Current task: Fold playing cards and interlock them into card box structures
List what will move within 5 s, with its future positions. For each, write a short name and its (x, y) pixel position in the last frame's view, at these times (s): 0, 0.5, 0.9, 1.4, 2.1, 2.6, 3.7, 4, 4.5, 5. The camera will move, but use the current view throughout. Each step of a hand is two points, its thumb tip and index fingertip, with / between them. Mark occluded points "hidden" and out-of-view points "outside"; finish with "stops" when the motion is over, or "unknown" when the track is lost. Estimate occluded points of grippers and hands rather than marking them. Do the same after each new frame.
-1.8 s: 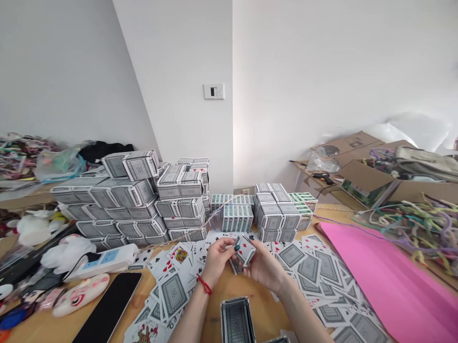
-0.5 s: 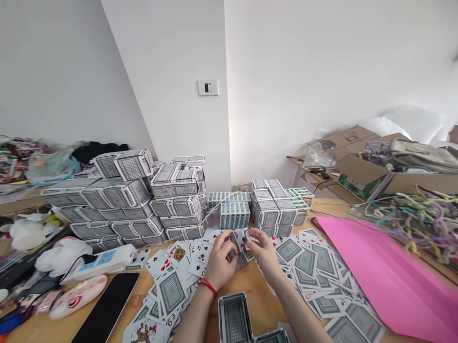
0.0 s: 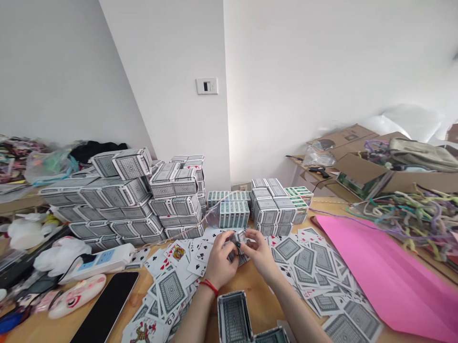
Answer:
left hand: (233, 255)/(237, 257) (236, 255)/(240, 259) (237, 257)/(242, 261) (232, 242)/(238, 246) (242, 257)/(241, 238) (242, 261)/(240, 240) (234, 254)/(237, 238) (235, 254)/(238, 238) (237, 254)/(238, 237) (235, 250)/(235, 235)
right hand: (240, 244)/(246, 233) (241, 245)/(241, 236) (242, 244)/(242, 238) (239, 253)/(247, 228) (244, 245)/(249, 225) (242, 252)/(242, 230) (245, 242)/(240, 250) (245, 243)/(240, 247) (247, 243)/(241, 242) (242, 250)/(238, 237)

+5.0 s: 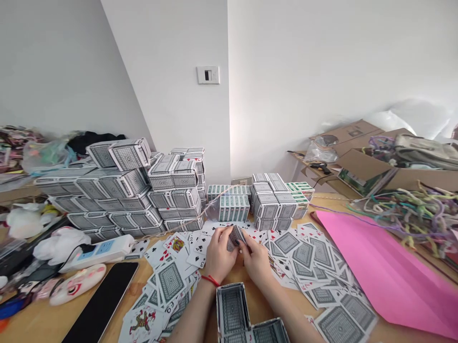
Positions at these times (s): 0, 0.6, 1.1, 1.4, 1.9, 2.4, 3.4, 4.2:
folded gray-backed card piece: (235, 237) (242, 234) (241, 244) (231, 241) (234, 246) (237, 243) (234, 226) (238, 231)
left hand: (234, 244)/(235, 228) (239, 247)/(235, 222) (238, 238)/(230, 254) (223, 231)/(224, 243) (227, 234)/(227, 243) (230, 234)/(233, 240) (221, 230)/(220, 236) (227, 234)/(227, 239)
right hand: (241, 243)/(237, 231) (247, 235)/(245, 235) (246, 235)/(246, 251) (249, 236)/(250, 250) (243, 247)/(244, 232) (248, 234)/(246, 241) (260, 229)/(262, 234) (255, 230)/(256, 230)

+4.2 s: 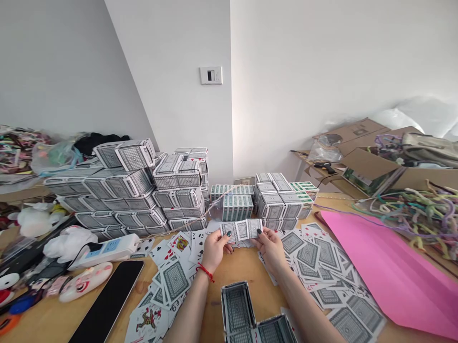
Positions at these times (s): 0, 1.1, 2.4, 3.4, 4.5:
folded gray-backed card piece: (241, 231) (243, 235) (233, 253) (231, 255) (219, 260)
left hand: (231, 234)/(230, 239) (231, 235)/(228, 245) (224, 230)/(226, 232) (225, 230)/(227, 232) (219, 231)/(221, 231)
right hand: (259, 230)/(260, 230) (247, 238)/(249, 231) (245, 245)/(249, 229) (253, 233)/(250, 240) (250, 237)/(248, 246)

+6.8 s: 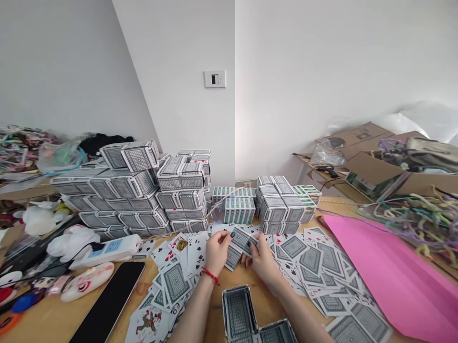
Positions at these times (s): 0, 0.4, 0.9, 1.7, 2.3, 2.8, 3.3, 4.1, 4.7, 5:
folded gray-backed card piece: (235, 252) (236, 253) (237, 257) (235, 271) stops
gray-backed playing card: (245, 240) (245, 241) (246, 242) (253, 264) (252, 268) stops
black-suit number card: hidden hidden hidden (248, 232) (249, 235) (256, 236) (250, 243) (251, 238) stops
colorful face card: hidden hidden hidden hidden (231, 233) (230, 233) (242, 233) (241, 237) (242, 240) (242, 241)
left hand: (231, 235)/(232, 236) (233, 236)/(233, 237) (233, 239)/(236, 234) (227, 239)/(232, 232) (234, 243)/(236, 230) (223, 237)/(228, 229) (235, 242)/(245, 242) (236, 239)/(236, 232) (237, 238)/(237, 242) (236, 239)/(237, 240)
right hand: (250, 242)/(252, 245) (248, 245)/(249, 242) (249, 251)/(248, 241) (254, 241)/(252, 246) (258, 237)/(259, 226) (262, 236)/(265, 229) (254, 234)/(251, 236) (247, 239)/(250, 240) stops

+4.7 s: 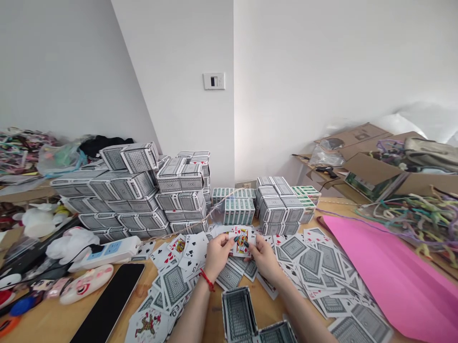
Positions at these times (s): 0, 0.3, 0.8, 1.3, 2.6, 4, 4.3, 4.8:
black-suit number card: (249, 239) (249, 239) (238, 243) (241, 244) (241, 241) (245, 241) (242, 242) (240, 243)
colorful face card: (242, 241) (241, 242) (245, 244) (245, 244) (245, 244) (251, 244) (246, 246) (245, 245)
left hand: (236, 239)/(236, 243) (236, 240)/(237, 241) (236, 242)/(241, 240) (242, 244)/(245, 239) (238, 241)/(237, 247) (245, 246)/(242, 260) (236, 237)/(239, 242) (236, 236)/(239, 239)
right hand: (245, 243)/(246, 243) (246, 241)/(247, 242) (250, 239)/(250, 244) (249, 240)/(253, 246) (250, 237)/(251, 246) (255, 235)/(253, 237) (252, 238)/(253, 243) (252, 238)/(251, 244)

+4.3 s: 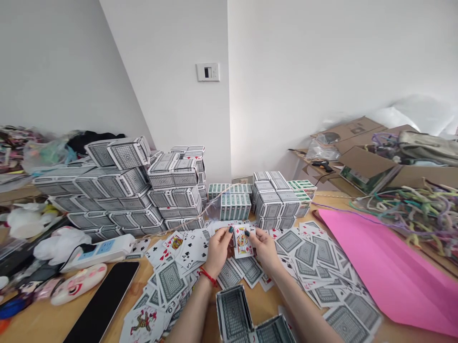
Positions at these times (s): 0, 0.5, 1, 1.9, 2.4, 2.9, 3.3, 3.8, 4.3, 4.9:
left hand: (232, 233)/(235, 238) (232, 232)/(235, 235) (233, 234)/(236, 238) (235, 236)/(233, 247) (233, 237)/(235, 245) (228, 234)/(231, 237) (235, 238)/(235, 246) (236, 239)/(240, 244) (233, 237)/(235, 229) (235, 239)/(243, 234)

